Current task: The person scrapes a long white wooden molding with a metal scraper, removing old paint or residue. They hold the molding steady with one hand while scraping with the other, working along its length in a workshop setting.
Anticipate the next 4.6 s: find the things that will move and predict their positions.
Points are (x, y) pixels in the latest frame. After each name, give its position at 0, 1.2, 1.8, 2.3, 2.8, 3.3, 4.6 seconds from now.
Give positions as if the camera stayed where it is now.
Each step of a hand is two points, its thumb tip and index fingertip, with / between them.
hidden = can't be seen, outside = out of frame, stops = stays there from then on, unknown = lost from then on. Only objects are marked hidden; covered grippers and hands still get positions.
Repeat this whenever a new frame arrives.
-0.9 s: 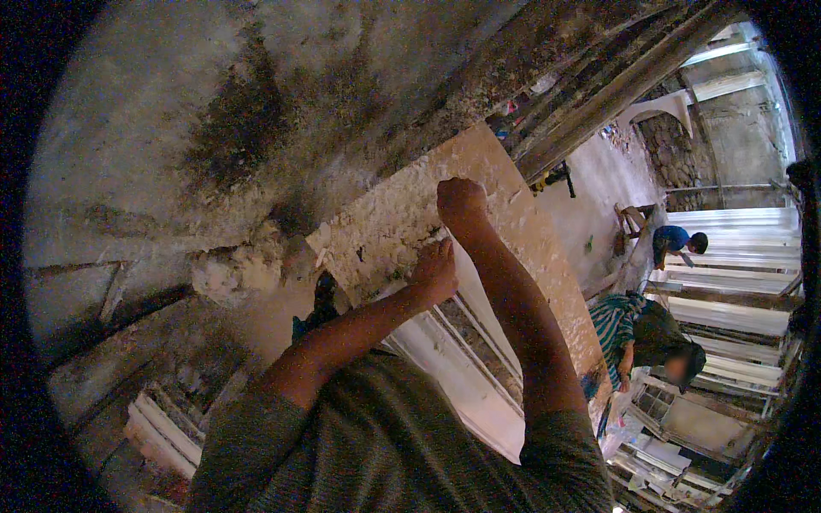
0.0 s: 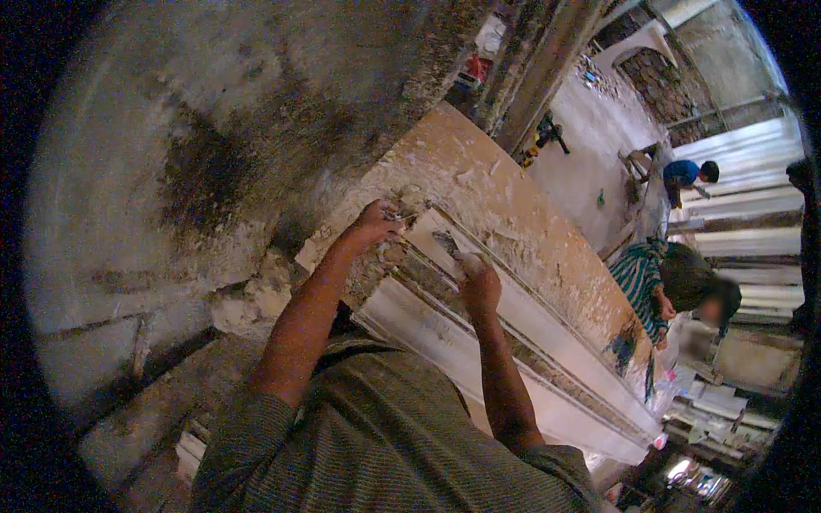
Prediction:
metal scraper: (452, 250) (445, 227) (421, 230) (462, 226) (437, 232) (406, 313) (419, 293)
left hand: (403, 223)/(398, 213) (411, 211)/(400, 198) (414, 204)/(405, 199) (424, 187)/(404, 157) (342, 266)/(333, 253) (323, 289)/(323, 282) (317, 395)/(317, 389)
right hand: (459, 273)/(463, 260) (439, 258)/(454, 244) (423, 258)/(428, 250) (460, 253)/(463, 243) (442, 273)/(448, 251) (415, 327)/(416, 314) (433, 312)/(439, 297)

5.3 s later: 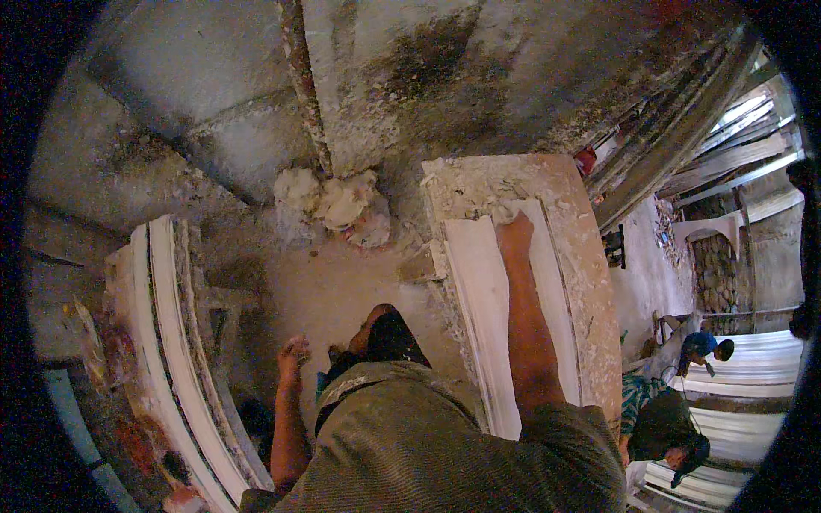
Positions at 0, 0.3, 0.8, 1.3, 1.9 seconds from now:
metal scraper: (499, 214) (465, 197) (490, 173) (494, 219) (467, 218)
left hand: (299, 340)/(303, 339) (295, 345)/(300, 343) (297, 357)/(303, 357) (301, 336)/(307, 336) (325, 245)/(322, 244)
right hand: (499, 223)/(512, 214) (483, 214)/(486, 203) (488, 203)/(491, 200) (494, 240)/(500, 222) (488, 213)/(486, 208)

